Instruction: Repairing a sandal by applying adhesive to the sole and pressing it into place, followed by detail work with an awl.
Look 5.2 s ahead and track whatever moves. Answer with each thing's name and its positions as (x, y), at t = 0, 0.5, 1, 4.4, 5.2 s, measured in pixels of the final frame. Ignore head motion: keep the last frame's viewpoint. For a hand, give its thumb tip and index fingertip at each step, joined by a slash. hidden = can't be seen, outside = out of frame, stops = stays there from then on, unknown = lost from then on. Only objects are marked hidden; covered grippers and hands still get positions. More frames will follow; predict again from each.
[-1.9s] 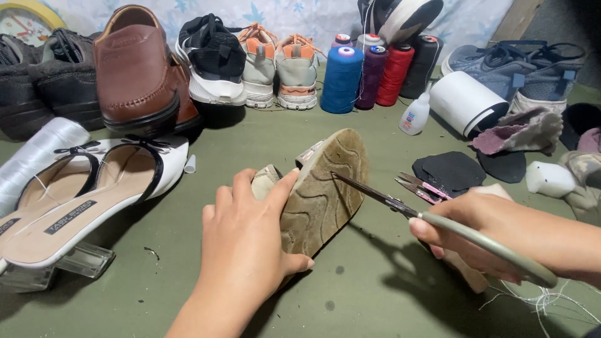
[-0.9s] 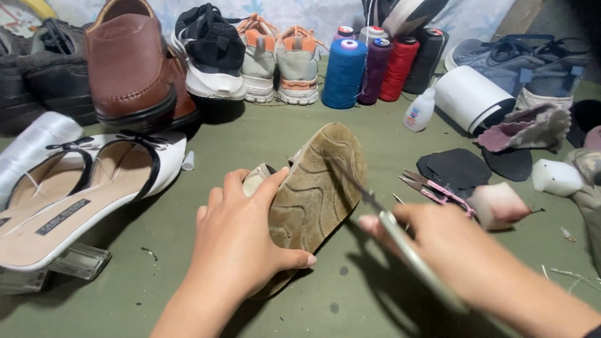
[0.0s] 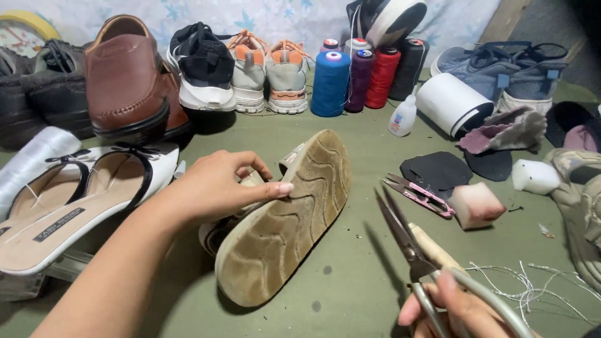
beige sandal with wavy tan sole: (282, 218) (293, 211) (286, 117) (306, 205) (301, 209)
large gray-handled scissors: (430, 280) (429, 271) (361, 257) (536, 248) (513, 256)
left hand: (289, 190)/(272, 186) (302, 170)/(282, 203) (251, 93)/(277, 110) (311, 189)/(266, 177) (291, 184)/(245, 171)
right hand: (456, 261)/(410, 315) (432, 269)/(399, 292) (438, 220)/(351, 301) (525, 245)/(546, 238) (416, 248)/(405, 242)

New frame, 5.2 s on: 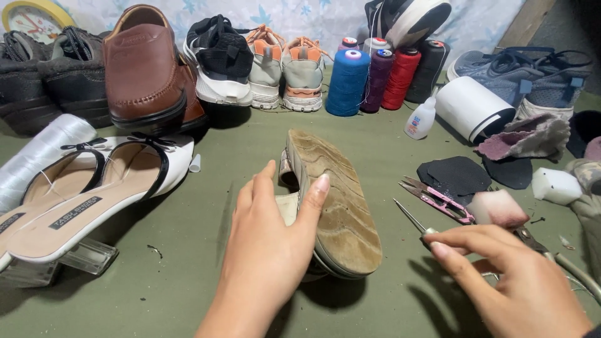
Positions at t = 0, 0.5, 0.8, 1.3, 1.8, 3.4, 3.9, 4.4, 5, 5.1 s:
beige sandal with wavy tan sole: (331, 205) (312, 203) (313, 208) (326, 202) (322, 187) (348, 184) stops
black rubber sheets: (454, 176) (454, 176) (454, 176) (454, 176) (454, 176) outside (581, 164) (556, 164) (519, 159) (510, 165)
white and reddish block: (498, 210) (498, 210) (498, 210) (498, 210) (498, 210) hidden hidden (588, 246) (555, 212) (548, 201)
left hand: (320, 180)/(268, 165) (325, 209)/(271, 177) (320, 227)/(277, 187) (312, 167)/(288, 174) (318, 179)/(282, 174) (541, 166)/(525, 154) (511, 163)/(499, 170) (512, 185)/(486, 169) (321, 140)/(306, 126) (304, 138)/(294, 124)
right hand: (440, 251)/(426, 245) (323, 166)/(308, 134) (291, 169)/(278, 135) (344, 185)/(328, 209) (347, 165)/(352, 169) unknown

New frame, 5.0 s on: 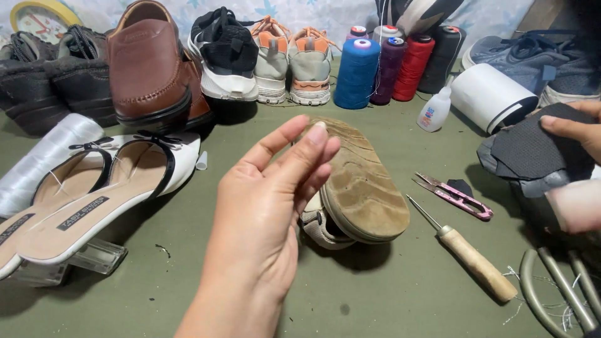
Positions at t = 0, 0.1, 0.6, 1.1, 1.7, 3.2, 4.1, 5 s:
beige sandal with wavy tan sole: (355, 183) (355, 183) (340, 178) (335, 94) (337, 155) (332, 157) (319, 142) (308, 138)
wooden-handled awl: (462, 249) (462, 249) (462, 249) (462, 249) hidden (440, 235) (305, 176) (293, 199)
black rubber sheets: (537, 150) (528, 156) (502, 179) stops
white and reddish block: (578, 207) (569, 195) (541, 222) stops
left hand: (321, 137)/(306, 122) (303, 134)/(294, 119) (321, 161)/(299, 166) (293, 64)/(321, 68) (306, 128)/(324, 137) (330, 189)/(318, 214) (270, 152)/(298, 150) (257, 147)/(290, 161)
right hand: (545, 120)/(549, 117) (538, 131)/(538, 120) (370, 161)/(353, 184) (400, 103)/(350, 102) (358, 203)/(362, 132) (443, 237)/(433, 216) (323, 176)/(304, 175) (314, 203)/(295, 190)

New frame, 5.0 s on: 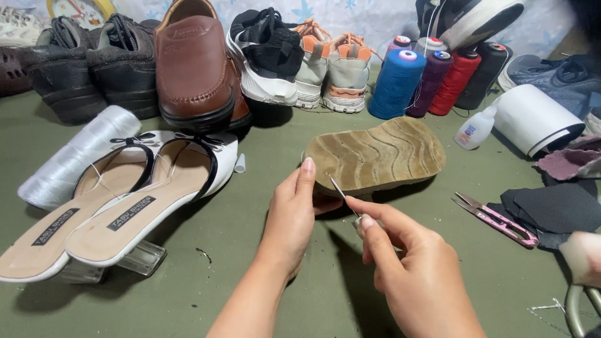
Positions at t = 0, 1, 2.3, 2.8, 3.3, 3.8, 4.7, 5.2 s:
wooden-handled awl: (362, 223) (368, 221) (355, 205) (365, 213) (375, 222) (358, 217) stops
left hand: (310, 159)/(339, 175) (308, 163)/(338, 170) (314, 169)/(334, 183) (310, 164)/(338, 173) (309, 164)/(335, 172) (311, 167)/(326, 197) stops
right hand: (368, 224)/(344, 206) (369, 219)/(344, 208) (354, 223)/(345, 197) (366, 210)/(348, 199) (376, 215)/(352, 212) (361, 225)/(347, 219) (363, 220)/(347, 208) (357, 227)/(354, 220)

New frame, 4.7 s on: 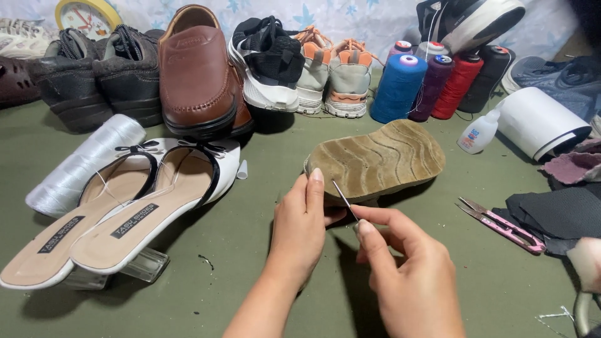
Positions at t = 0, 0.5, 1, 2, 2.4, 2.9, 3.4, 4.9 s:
wooden-handled awl: (362, 230) (359, 229) (367, 241) (352, 244) (386, 246) (371, 223) (371, 221) (363, 234)
left hand: (317, 175)/(323, 204) (317, 175)/(324, 204) (316, 173)/(329, 198) (302, 168)/(328, 178) (293, 167)/(322, 175) (307, 170)/(333, 176) (310, 170)/(331, 169) (314, 174)/(330, 193)
right hand: (366, 227)/(350, 215) (359, 234)/(356, 228) (355, 232)/(360, 228) (347, 244)/(346, 256) (377, 238)/(371, 271) (370, 215)/(366, 255) (372, 223)/(366, 254) (360, 238)/(370, 268)

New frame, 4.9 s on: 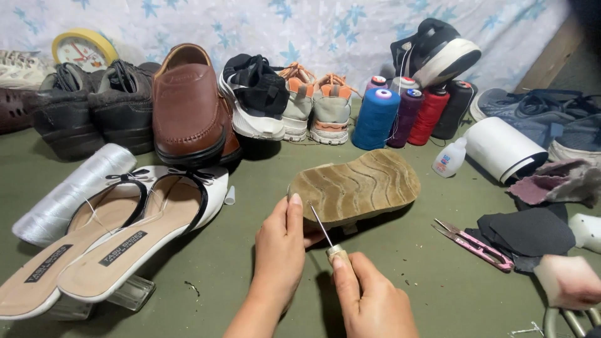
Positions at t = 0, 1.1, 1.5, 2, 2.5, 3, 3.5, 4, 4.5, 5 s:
beige sandal with wavy tan sole: (354, 189) (365, 212) (354, 203) (364, 206) (362, 207) (353, 208) (370, 270) stops
wooden-handled awl: (338, 257) (442, 282) (481, 289) (495, 228) (481, 232) stops
pink thread snips: (475, 245) (475, 245) (475, 245) (475, 245) (490, 253) (359, 217) (349, 209) (331, 215) stops
left hand: (296, 200)/(312, 217) (294, 211)/(322, 221) (282, 209)/(311, 212) (300, 207)/(325, 219) (296, 209)/(322, 218) (290, 208)/(320, 207) (274, 176)/(298, 188) (261, 181)/(278, 220) (261, 192)/(277, 222) (261, 188)/(282, 223)
right hand: (340, 261)/(350, 291) (429, 232)/(418, 273) (474, 275)/(470, 299) (489, 222)/(503, 204) (492, 246)/(491, 253) (349, 230)/(380, 226) (330, 209)/(362, 231) (313, 215)/(340, 237) (315, 215)/(353, 244) (316, 214)/(358, 241)

